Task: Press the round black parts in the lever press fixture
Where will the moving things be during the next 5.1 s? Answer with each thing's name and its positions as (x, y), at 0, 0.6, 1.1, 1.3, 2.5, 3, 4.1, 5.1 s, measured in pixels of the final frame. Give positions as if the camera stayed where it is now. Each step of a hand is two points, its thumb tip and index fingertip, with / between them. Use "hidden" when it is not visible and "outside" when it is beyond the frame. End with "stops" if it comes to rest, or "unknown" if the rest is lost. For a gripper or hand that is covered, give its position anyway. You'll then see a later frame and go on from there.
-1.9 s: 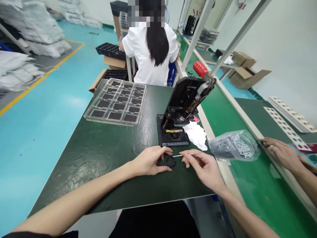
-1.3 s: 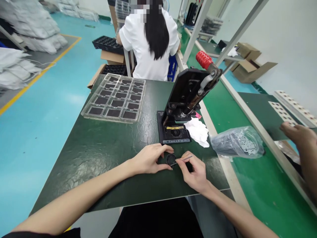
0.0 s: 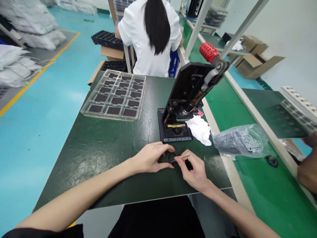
round black plastic part: (170, 157) (171, 159) (172, 163) (172, 163) (170, 163) (174, 162) (170, 165) (173, 163)
thin gray stick: (182, 157) (183, 158) (184, 159) (184, 159) (180, 161) (199, 151) (181, 161) (181, 165)
left hand: (173, 169)/(174, 153) (171, 167)/(177, 154) stops
right hand: (178, 158)/(181, 165) (177, 159)/(179, 164) (179, 158)/(179, 163) (178, 159)/(178, 164) (172, 161)/(172, 164) (191, 151)/(186, 154) (173, 161)/(172, 164) (191, 165)/(185, 161)

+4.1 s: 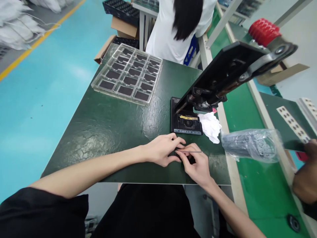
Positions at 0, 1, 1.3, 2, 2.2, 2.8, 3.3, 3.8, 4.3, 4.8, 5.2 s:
round black plastic part: (176, 154) (180, 153) (180, 154) (180, 153) (180, 153) (176, 152) (176, 153) (180, 153) (184, 154) (192, 123) (194, 123)
thin gray stick: (189, 152) (191, 156) (189, 155) (188, 155) (188, 155) (182, 153) (193, 152) (223, 172) (219, 177) (224, 179) outside
left hand: (179, 161)/(184, 145) (180, 161)/(186, 147) (180, 161)/(185, 146) (180, 161)/(186, 147) (180, 161)/(186, 148) (180, 159)/(183, 147) (180, 160)/(183, 149) (179, 158)/(192, 139) (185, 159)/(183, 146) (192, 126)/(193, 115) (184, 128)/(188, 118)
right hand: (181, 151)/(180, 154) (200, 158)/(197, 152) (195, 157)/(192, 152) (194, 158)/(192, 154) (193, 158)/(190, 153) (179, 155)/(177, 155) (186, 149)/(186, 154) (214, 162)/(210, 156) (209, 164)/(208, 158) (216, 166)/(215, 160) (311, 174)/(281, 151)

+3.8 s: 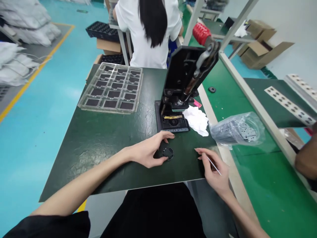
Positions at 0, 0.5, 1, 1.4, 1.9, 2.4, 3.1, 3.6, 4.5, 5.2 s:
round black plastic part: (167, 153) (171, 153) (175, 122) (177, 121) (174, 123) (174, 123) (174, 123) (174, 123) (171, 122) (309, 121)
thin gray stick: (212, 163) (208, 169) (213, 170) (311, 174) hidden hidden (221, 107) (217, 110) hidden hidden
press lever with red handle: (202, 34) (202, 34) (202, 34) (202, 34) (217, 58) (230, 79) (211, 92) (208, 96) (201, 27) (201, 27)
left hand: (167, 158)/(176, 138) (173, 158)/(169, 146) (176, 125)/(175, 115) (169, 128)/(169, 118) (168, 131)/(165, 122) (168, 131)/(167, 122) (168, 131)/(166, 124) (168, 131)/(166, 124) (166, 129)/(167, 125) (168, 128)/(171, 124)
right hand: (203, 155)/(198, 150) (199, 159)/(195, 153) (205, 159)/(201, 153) (269, 151)/(241, 134) unknown

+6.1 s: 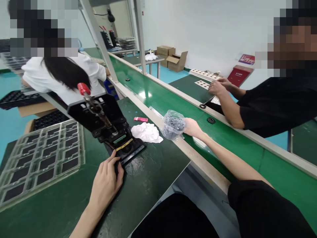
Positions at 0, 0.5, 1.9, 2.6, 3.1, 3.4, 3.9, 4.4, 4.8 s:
round black plastic part: hidden (195, 124) (198, 134) (146, 178) (136, 180) stops
thin gray stick: hidden hidden hidden hidden (126, 147) (128, 150) (134, 154) (137, 165) (136, 168)
left hand: (121, 164)/(121, 159) (120, 166)/(122, 158) (124, 168)/(125, 163) (137, 184)/(138, 173) (143, 188)/(137, 171) (144, 188)/(137, 171) (144, 188)/(137, 171) (145, 188)/(135, 168) (145, 187)/(134, 169)
right hand: (182, 127)/(181, 127) (191, 129)/(194, 124) (196, 138)/(201, 131) (149, 185)/(140, 173) (125, 148)/(122, 151) (122, 149)/(122, 154) (128, 156)/(124, 163) (134, 168)/(133, 174) (133, 171)/(131, 178)

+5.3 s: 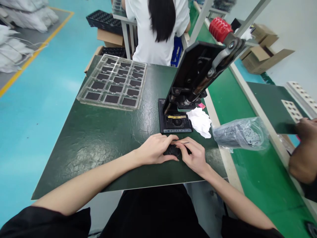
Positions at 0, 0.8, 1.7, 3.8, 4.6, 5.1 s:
round black plastic part: (173, 151) (173, 150) (175, 149) (181, 157) (182, 157) (176, 149)
thin gray stick: (183, 143) (199, 146) (190, 140) (198, 150) (201, 149) (191, 140)
right hand: (179, 143)/(174, 147) (193, 142)/(185, 142) (191, 142)/(186, 134) (206, 146)/(195, 142) (212, 145)/(201, 143) (198, 136)/(193, 138)

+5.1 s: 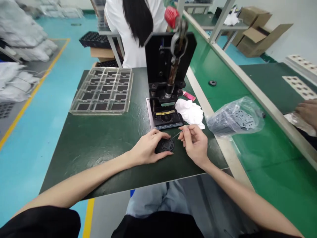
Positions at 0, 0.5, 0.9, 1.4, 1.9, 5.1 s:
round black plastic part: (167, 145) (166, 144) (166, 145) (166, 145) (166, 145) (167, 117)
thin gray stick: (179, 133) (174, 135) (174, 136) (174, 136) (175, 136) hidden
left hand: (172, 153)/(170, 138) (170, 154)/(169, 139) (170, 154)/(169, 140) (170, 154)/(169, 140) (171, 154)/(169, 140) (157, 132)/(152, 122)
right hand: (184, 128)/(181, 131) (177, 131)/(180, 136) (176, 132)/(180, 137) (177, 133)/(180, 138) (171, 139)/(174, 144) (219, 44)/(204, 59)

